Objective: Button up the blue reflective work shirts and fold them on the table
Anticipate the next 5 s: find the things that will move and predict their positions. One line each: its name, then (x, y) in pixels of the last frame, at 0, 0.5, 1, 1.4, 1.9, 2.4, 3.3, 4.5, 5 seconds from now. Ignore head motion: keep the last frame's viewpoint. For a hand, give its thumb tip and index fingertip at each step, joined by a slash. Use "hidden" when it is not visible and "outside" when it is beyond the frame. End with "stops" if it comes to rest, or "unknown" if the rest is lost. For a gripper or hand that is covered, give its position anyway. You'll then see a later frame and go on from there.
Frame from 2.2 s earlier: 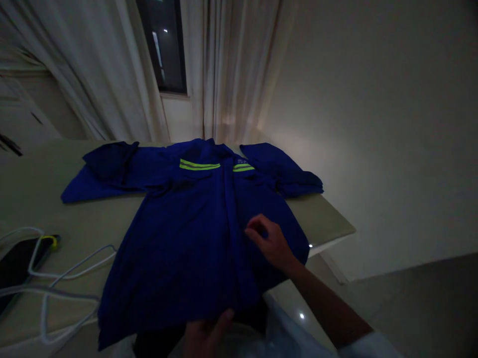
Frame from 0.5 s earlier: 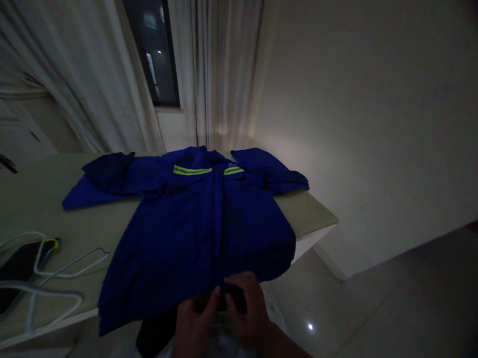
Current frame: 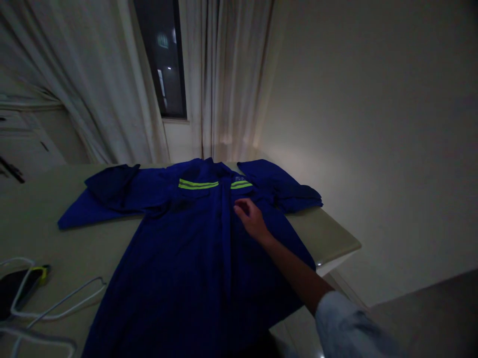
blue reflective work shirt: (209, 254) (213, 227) (211, 222) (210, 222) (210, 223) (210, 224) (215, 220) (221, 226) (221, 222)

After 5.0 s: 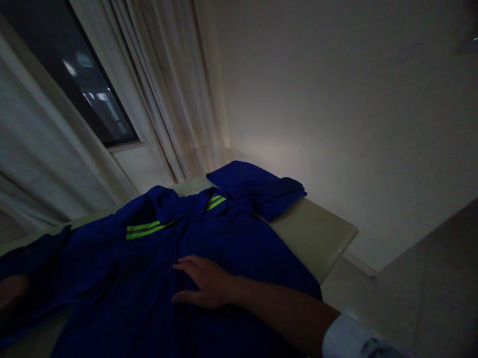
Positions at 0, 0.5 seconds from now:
right hand: (170, 308)/(171, 265) (193, 239)/(198, 226)

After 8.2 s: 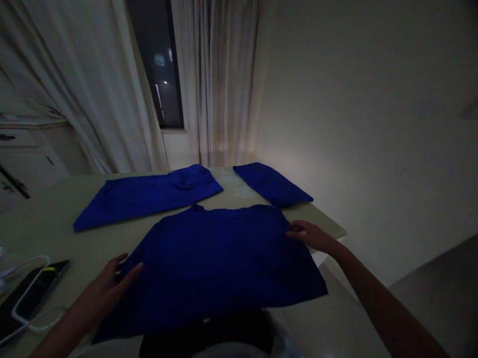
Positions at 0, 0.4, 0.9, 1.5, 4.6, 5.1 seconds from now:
blue reflective work shirt: (217, 261) (224, 250) (266, 164) (250, 158) stops
blue reflective work shirt: (148, 197) (148, 197) (148, 197) (147, 189) (204, 230) (205, 213)
left hand: (141, 264)/(134, 258) (173, 225)/(172, 234) (269, 233)/(267, 227) (193, 202)/(193, 198) (167, 259)/(173, 238) (167, 261)/(172, 238)
right hand: (287, 239)/(285, 230) (274, 222)/(273, 222) (281, 130)/(283, 127) (231, 248)/(225, 231) (188, 195)/(186, 190) (275, 164)/(276, 163)

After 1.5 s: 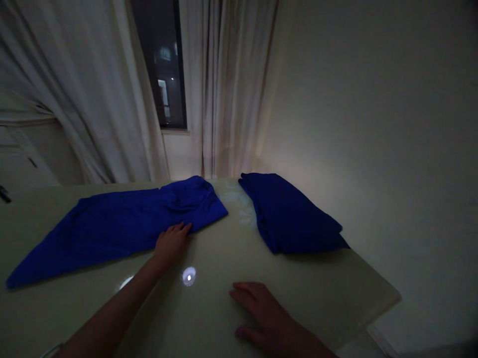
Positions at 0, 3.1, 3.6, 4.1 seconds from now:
blue reflective work shirt: (123, 223) (200, 294) (199, 293) (203, 282)
left hand: (189, 233)/(190, 224) (140, 343)/(153, 303) (142, 345)/(152, 304) (137, 345)/(150, 306)
right hand: (239, 332)/(230, 292) (183, 221)/(181, 215) (298, 186)/(299, 184) unknown

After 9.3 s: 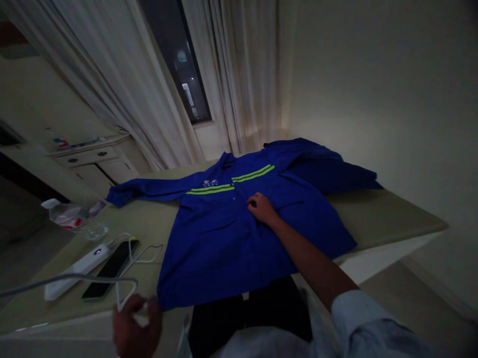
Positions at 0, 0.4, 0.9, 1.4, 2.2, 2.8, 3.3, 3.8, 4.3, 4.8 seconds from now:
blue reflective work shirt: (243, 224) (242, 224) (242, 221) (240, 220) (238, 223) stops
left hand: (163, 305)/(160, 306) (244, 212)/(245, 212) (240, 201)/(240, 204) (240, 199)/(242, 200) (240, 198)/(244, 199) (247, 204)/(249, 200) (248, 206)/(250, 214) (256, 216)/(253, 223) (256, 214)/(254, 219) (257, 215)/(257, 219)
right hand: (250, 205)/(245, 205) (247, 206)/(246, 206) (247, 203)/(246, 205) (246, 203)/(244, 204) (247, 201)/(248, 202) (246, 215)/(247, 209) (256, 232)/(258, 229) stops

